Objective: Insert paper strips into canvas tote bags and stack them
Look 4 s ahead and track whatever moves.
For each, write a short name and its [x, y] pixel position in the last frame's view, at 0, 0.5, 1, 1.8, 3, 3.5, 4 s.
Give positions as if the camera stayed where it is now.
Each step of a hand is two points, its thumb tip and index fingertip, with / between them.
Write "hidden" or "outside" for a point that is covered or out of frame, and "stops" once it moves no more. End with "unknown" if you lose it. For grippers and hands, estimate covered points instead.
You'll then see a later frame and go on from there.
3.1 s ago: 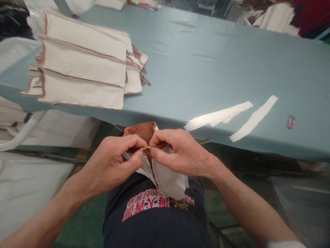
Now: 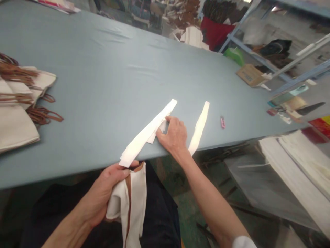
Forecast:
cream canvas tote bag with brown lining: [129, 200] [128, 207] [111, 218] [123, 213] [129, 208] [129, 205] [137, 190]
stack of white paper strips: [151, 132] [146, 129] [146, 129] [146, 129] [146, 125] [145, 125] [147, 122]
single white paper strip: hidden hidden hidden hidden [148, 127] [162, 98] [177, 87]
left hand: [133, 170]/[136, 164] [122, 177]/[126, 175] [96, 201]/[101, 200] [109, 189]/[117, 175] [121, 167]/[127, 151] [122, 168]/[129, 154] [122, 170]/[129, 157]
right hand: [160, 127]/[165, 118] [163, 137]/[163, 128] [138, 164]/[131, 159] [129, 157]/[129, 164] [163, 107]/[160, 115] [170, 72]/[169, 80] [187, 67]/[186, 72]

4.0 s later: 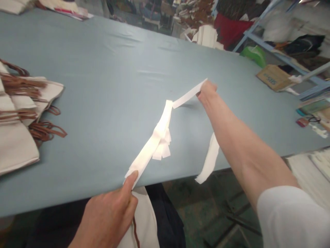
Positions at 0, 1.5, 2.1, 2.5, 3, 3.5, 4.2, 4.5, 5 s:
cream canvas tote bag with brown lining: [142, 220] hidden hidden hidden outside outside hidden hidden hidden
stack of white paper strips: [156, 139] [150, 156] stops
single white paper strip: [190, 94] outside hidden hidden outside outside hidden hidden hidden

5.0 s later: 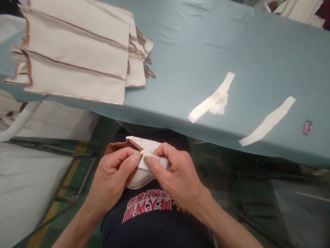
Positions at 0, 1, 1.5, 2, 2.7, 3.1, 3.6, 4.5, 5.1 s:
cream canvas tote bag with brown lining: [139, 167] [143, 171] [140, 168] [137, 165] [131, 171] [139, 180] [134, 193] [144, 193] [142, 188]
single white paper strip: [148, 163] [152, 162] [149, 164] [148, 168] [146, 174] [145, 187] [134, 190] [137, 196] [142, 196]
left hand: [139, 154]/[138, 169] [146, 164]/[145, 162] [143, 164]/[142, 166] [138, 169]/[141, 174] [130, 167]/[129, 168] [134, 172]/[143, 182] [113, 178]/[124, 186] [121, 176]/[133, 175] [132, 181]/[124, 196]

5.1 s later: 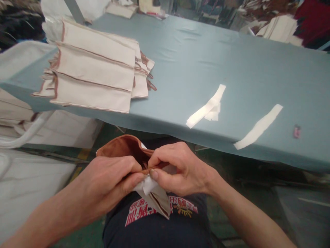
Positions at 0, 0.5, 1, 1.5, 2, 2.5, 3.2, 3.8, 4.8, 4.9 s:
cream canvas tote bag with brown lining: [147, 179] [150, 182] [148, 178] [147, 173] [145, 185] [139, 182] [154, 187] [163, 183] stops
left hand: [139, 172]/[132, 187] [157, 170]/[126, 181] [146, 166]/[125, 184] [148, 181]/[133, 200] [139, 196]/[119, 223] [115, 166]/[95, 184] [142, 158]/[144, 164] [144, 153]/[148, 165] [146, 156]/[148, 153] [146, 157]/[145, 161]
right hand: [152, 172]/[155, 178] [147, 177]/[161, 185] [149, 170]/[153, 183] [154, 182]/[159, 190] [169, 153]/[163, 167] [156, 172]/[160, 175] [151, 160]/[153, 160] [152, 159]/[156, 154] [157, 158]/[162, 163] [155, 159]/[160, 165]

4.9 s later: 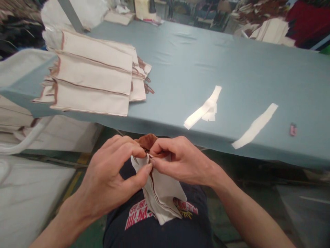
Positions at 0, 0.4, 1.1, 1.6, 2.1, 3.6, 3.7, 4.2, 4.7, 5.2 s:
cream canvas tote bag with brown lining: [159, 185] [156, 187] [163, 183] [165, 180] [163, 182] [157, 181] [157, 182] [158, 184] [154, 182] [153, 182]
left hand: [143, 159]/[142, 162] [139, 162]/[143, 172] [151, 165]/[155, 165] [154, 160]/[161, 164] [153, 155]/[153, 164] [159, 166]/[152, 172] [157, 168]/[152, 174] [146, 164]/[147, 175] [148, 169]/[147, 177] [148, 170]/[150, 181]
right hand: [152, 160]/[157, 166] [150, 165]/[153, 171] [156, 170]/[162, 171] [162, 165]/[163, 170] [160, 158]/[160, 164] [158, 165]/[165, 169] [156, 166]/[166, 172] [158, 170]/[161, 173] [160, 171]/[160, 176] [160, 166]/[156, 171]

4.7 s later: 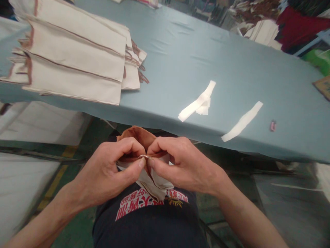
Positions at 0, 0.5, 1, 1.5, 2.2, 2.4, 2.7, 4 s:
cream canvas tote bag with brown lining: [147, 171] [146, 171] [146, 173] [144, 174] [145, 170] [146, 170] [147, 171] [147, 186]
left hand: [141, 158]/[141, 166] [142, 159]/[143, 170] [141, 161]/[139, 174] [138, 156]/[139, 167] [136, 163]/[141, 168] [130, 168]/[145, 165] [130, 164]/[145, 162] [151, 163]/[136, 180]
right hand: [153, 159]/[154, 165] [154, 155]/[150, 160] [154, 155]/[150, 160] [149, 157]/[145, 157] [153, 164]/[153, 169] [150, 168]/[152, 169] [153, 164]/[153, 167] [146, 172]/[158, 169]

